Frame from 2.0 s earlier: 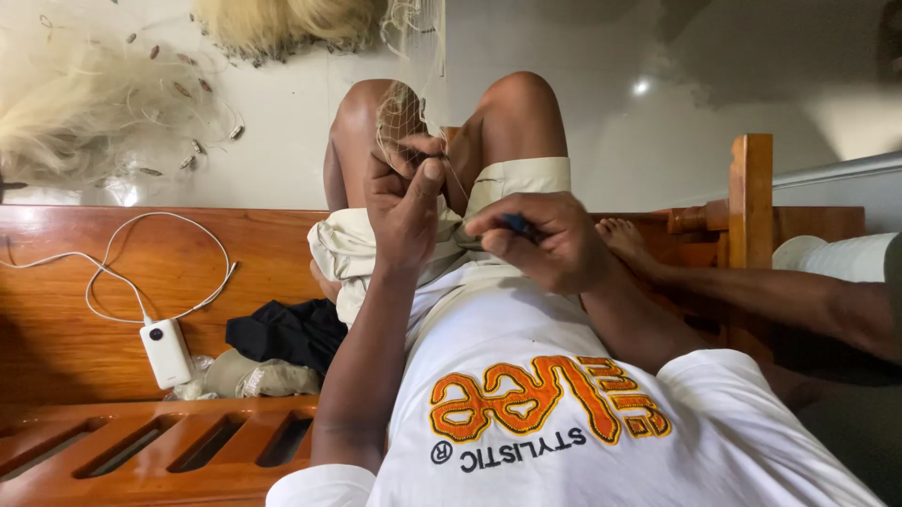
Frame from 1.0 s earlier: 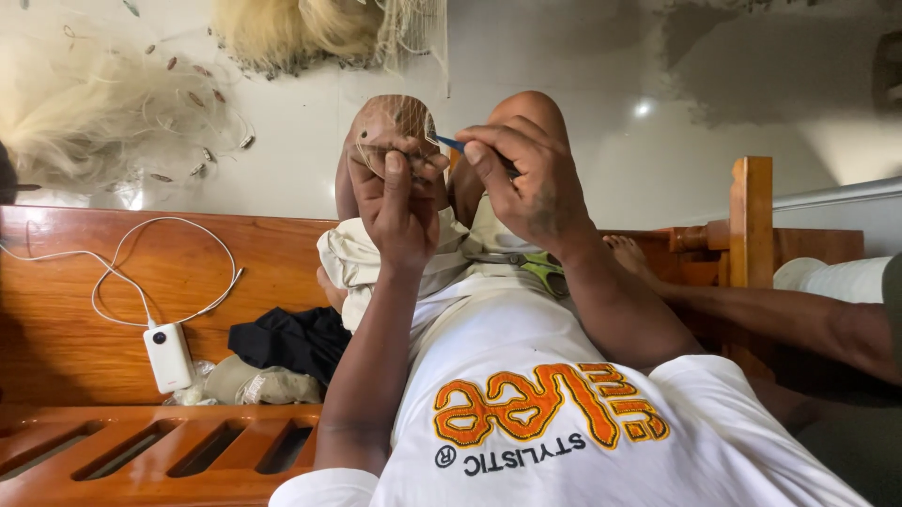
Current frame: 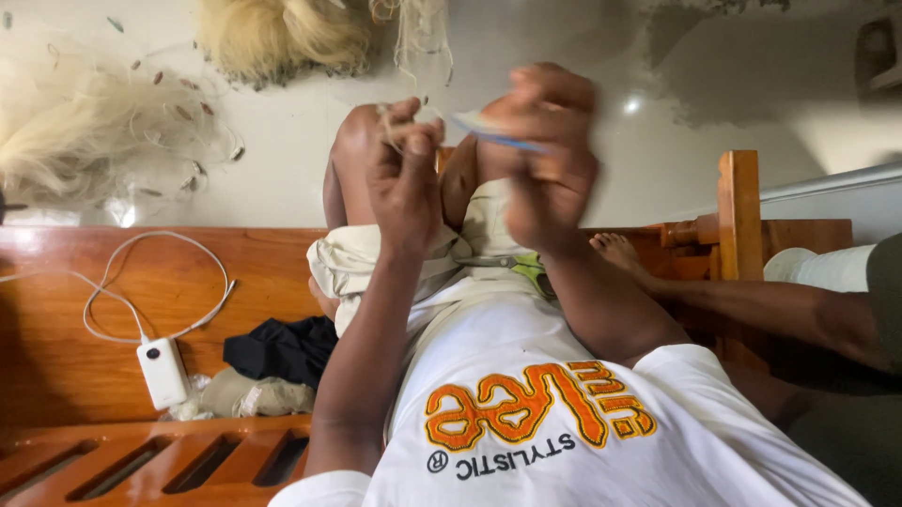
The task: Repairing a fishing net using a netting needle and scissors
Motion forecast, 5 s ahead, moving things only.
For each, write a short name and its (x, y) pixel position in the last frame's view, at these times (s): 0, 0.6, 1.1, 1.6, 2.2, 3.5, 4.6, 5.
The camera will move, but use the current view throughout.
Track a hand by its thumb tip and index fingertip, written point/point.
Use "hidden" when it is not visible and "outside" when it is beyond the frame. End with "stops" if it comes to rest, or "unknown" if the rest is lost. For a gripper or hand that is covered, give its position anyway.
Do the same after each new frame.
blue netting needle: (500, 135) (445, 231) (453, 158) (447, 162) (440, 166) (461, 246) (442, 179) (434, 151)
fishing net with sinkers: (403, 120) (394, 132) (393, 132) (387, 130) (390, 129) (396, 134) (389, 131) (384, 127)
left hand: (416, 140)/(429, 138) (416, 169)/(399, 159) (408, 173)/(401, 168) (369, 179)/(394, 158) (386, 186)/(409, 168) (408, 183)/(402, 175) (400, 164)/(401, 172) (394, 147)/(394, 168)
right hand: (515, 151)/(501, 126) (419, 262)/(408, 228) (457, 169)/(449, 165) (536, 143)/(530, 136) (448, 166)/(434, 154) (445, 250)/(436, 244) (471, 197)/(451, 184) (451, 140)/(446, 140)

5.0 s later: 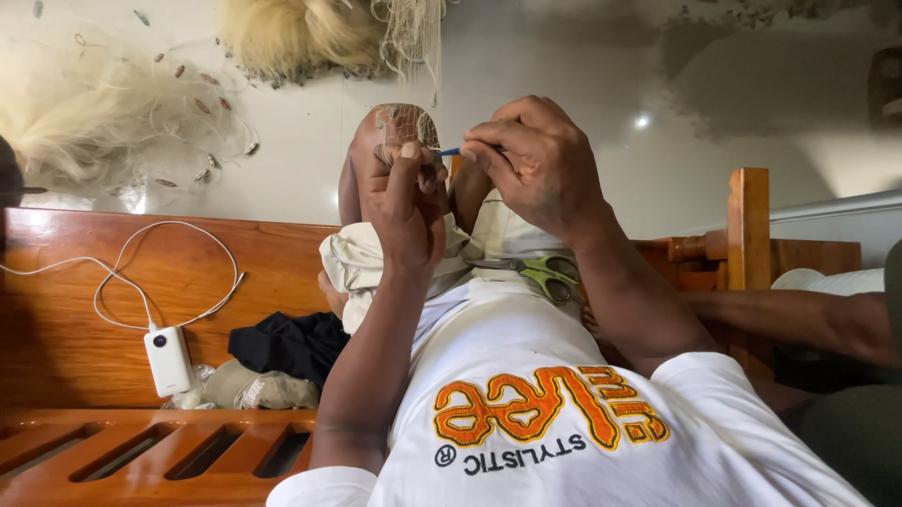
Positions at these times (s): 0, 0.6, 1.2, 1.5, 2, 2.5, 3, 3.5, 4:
blue netting needle: (454, 152) (464, 141) (623, 72) (539, 189) (514, 263) (463, 164) (450, 143) (442, 158) (533, 179)
left hand: (414, 146)/(413, 167) (423, 146)/(435, 158) (414, 148)/(423, 157) (416, 155)/(414, 164) (439, 151)/(425, 176) (404, 151)/(419, 166) (403, 151)/(419, 166) (426, 144)/(428, 159) (427, 149)/(430, 155)
right hand: (471, 141)/(466, 141) (461, 140)/(461, 116) (612, 95)/(628, 69) (521, 197)/(522, 187) (471, 261)/(459, 256) (477, 152)/(460, 132) (449, 133)/(462, 123) (434, 175)/(422, 153) (507, 184)/(507, 166)

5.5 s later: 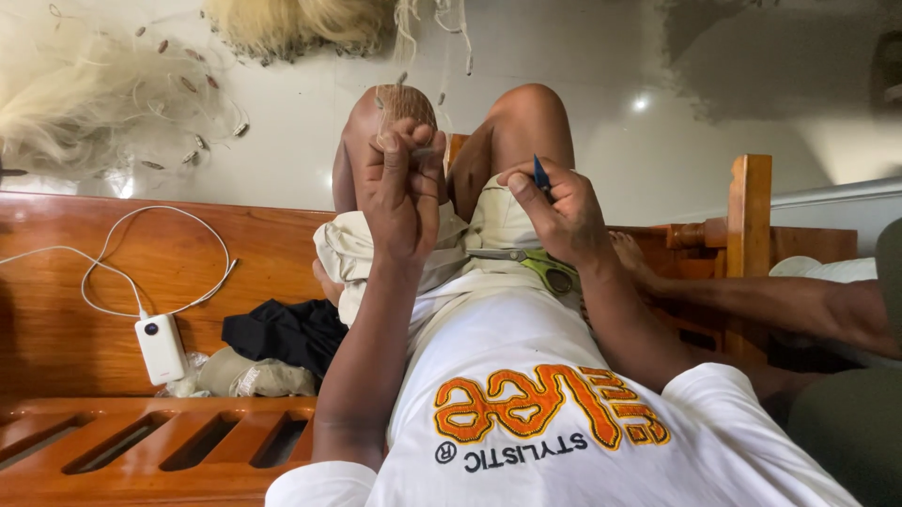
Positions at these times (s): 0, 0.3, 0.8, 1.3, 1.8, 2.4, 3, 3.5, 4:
blue netting needle: (541, 177) (541, 176) (530, 165) (527, 175) (510, 171) (524, 160) (521, 175) (520, 174) (516, 185)
fishing net with sinkers: (403, 106) (403, 109) (410, 110) (411, 114) (412, 117) (409, 120) (419, 131) stops
left hand: (388, 140)/(399, 132) (396, 145)/(399, 139) (443, 170)/(413, 139) (459, 163)/(416, 146) (461, 170)/(420, 155) (429, 168)/(416, 167) (445, 184)/(430, 181) (455, 189)/(435, 186) (454, 193)/(434, 193)
right hand: (510, 175)/(500, 179) (509, 170)/(497, 172) (498, 156)/(487, 160) (506, 173)/(500, 181) (467, 195)/(471, 139) (488, 156)/(482, 149) (480, 170)/(478, 168) (476, 178)/(477, 177) (468, 190)/(467, 184)

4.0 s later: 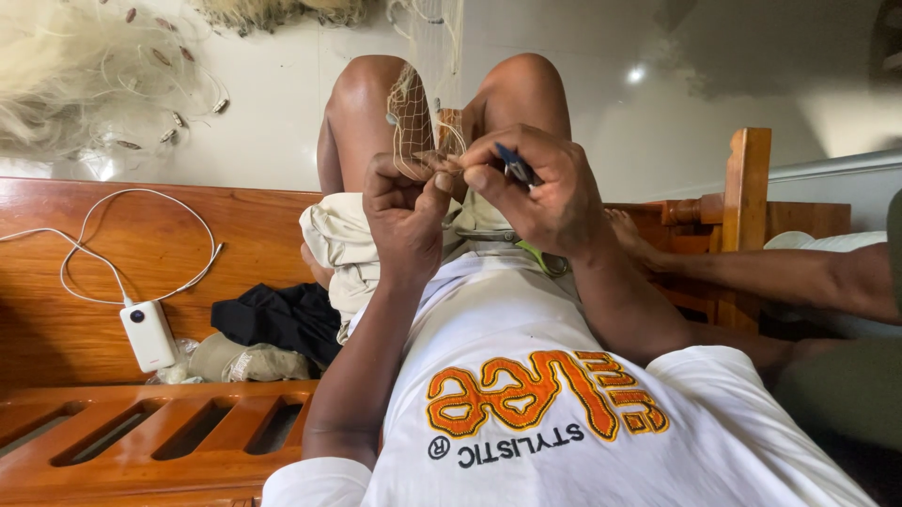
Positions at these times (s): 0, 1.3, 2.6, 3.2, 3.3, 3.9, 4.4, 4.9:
blue netting needle: (514, 163) (477, 148) (582, 212) (494, 169) (491, 172) (476, 200) (462, 151) (470, 142)
fishing net with sinkers: (410, 107) (436, 91) (419, 100) (419, 102) (417, 102) (402, 93) (408, 93) (423, 78)
left hand: (448, 172)/(426, 173) (469, 196)/(445, 151) (454, 146)/(434, 146) (450, 149)/(428, 148) (453, 151)/(430, 149) (456, 167)/(408, 148) (438, 170)/(417, 155) (419, 133)/(418, 146)
right hand: (463, 168)/(462, 162) (452, 196)/(441, 174) (563, 212)/(541, 191) (476, 170)/(475, 201) (474, 167)/(484, 201) (491, 188)/(478, 201) (478, 144)/(470, 141) (485, 138)/(477, 133)

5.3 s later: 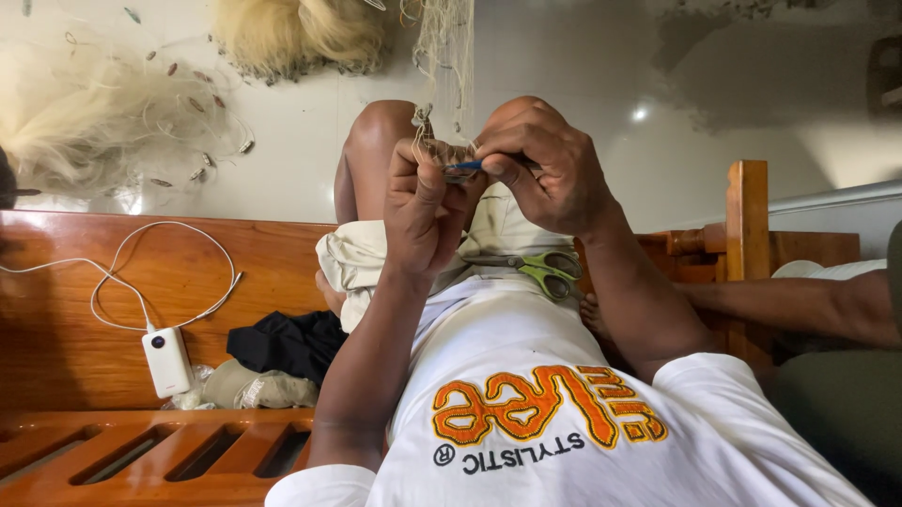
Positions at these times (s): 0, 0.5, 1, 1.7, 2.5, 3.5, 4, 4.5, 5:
blue netting needle: (469, 166) (473, 167) (507, 235) (513, 248) (627, 204) (555, 234) (548, 194) (540, 187) (579, 221)
fishing net with sinkers: (433, 115) (442, 115) (460, 113) (425, 137) (424, 141) (408, 133) (410, 143) (395, 148) (390, 145)
left hand: (427, 166)/(432, 172) (437, 166)/(445, 168) (448, 184)/(466, 169) (454, 195)/(438, 187) (454, 190)/(440, 187) (417, 179)/(416, 171) (413, 194)/(411, 186) (395, 191)/(396, 186) (402, 184)/(401, 185)
right hand: (488, 160)/(479, 156) (480, 163)/(475, 154) (512, 290)/(496, 258) (475, 253)/(463, 244) (576, 204)/(550, 211) (509, 236)/(495, 244) (507, 191)/(497, 199) (507, 184)/(498, 185) (556, 214)/(551, 197)

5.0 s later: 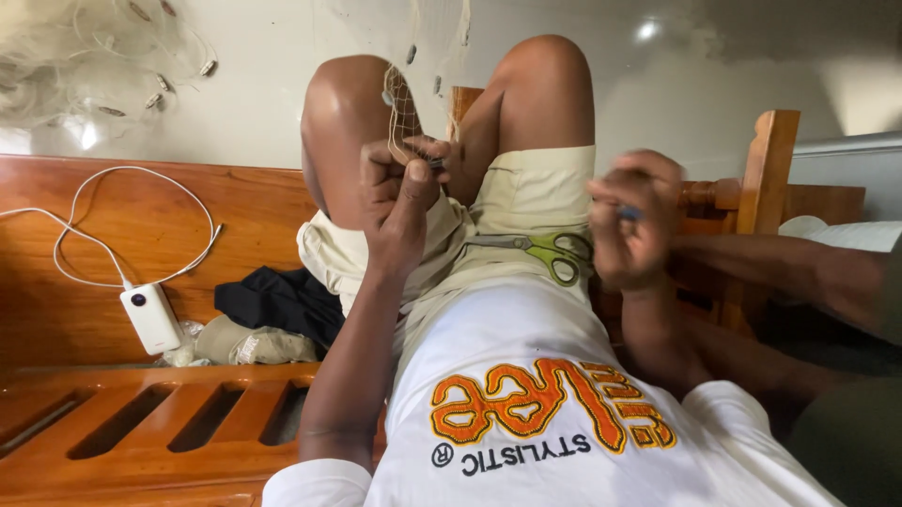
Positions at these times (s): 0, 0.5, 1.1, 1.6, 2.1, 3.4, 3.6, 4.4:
blue netting needle: (627, 213) (559, 222) (572, 233) (629, 218) (613, 225) (606, 220) (604, 217) (607, 225)
fishing net with sinkers: (402, 110) (414, 105) (441, 94) (454, 120) (503, 133) (475, 120) (465, 116) (454, 112)
green-handled scissors: (538, 248) (538, 248) (553, 233) (601, 185) (583, 195) (580, 193) (576, 188) (573, 196)
left hand: (416, 161)/(414, 159) (429, 146)/(424, 143) (439, 137)/(438, 131) (463, 191)/(460, 185) (498, 208)/(494, 204) (495, 186)/(477, 160) (482, 179)/(462, 157) (473, 177)/(450, 152)
right hand: (600, 202)/(594, 179) (554, 243)/(558, 217) (567, 244)/(563, 206) (587, 190)/(611, 150) (593, 201)/(587, 165) (555, 213)/(577, 167) (565, 209)/(580, 163) (579, 226)/(579, 172)

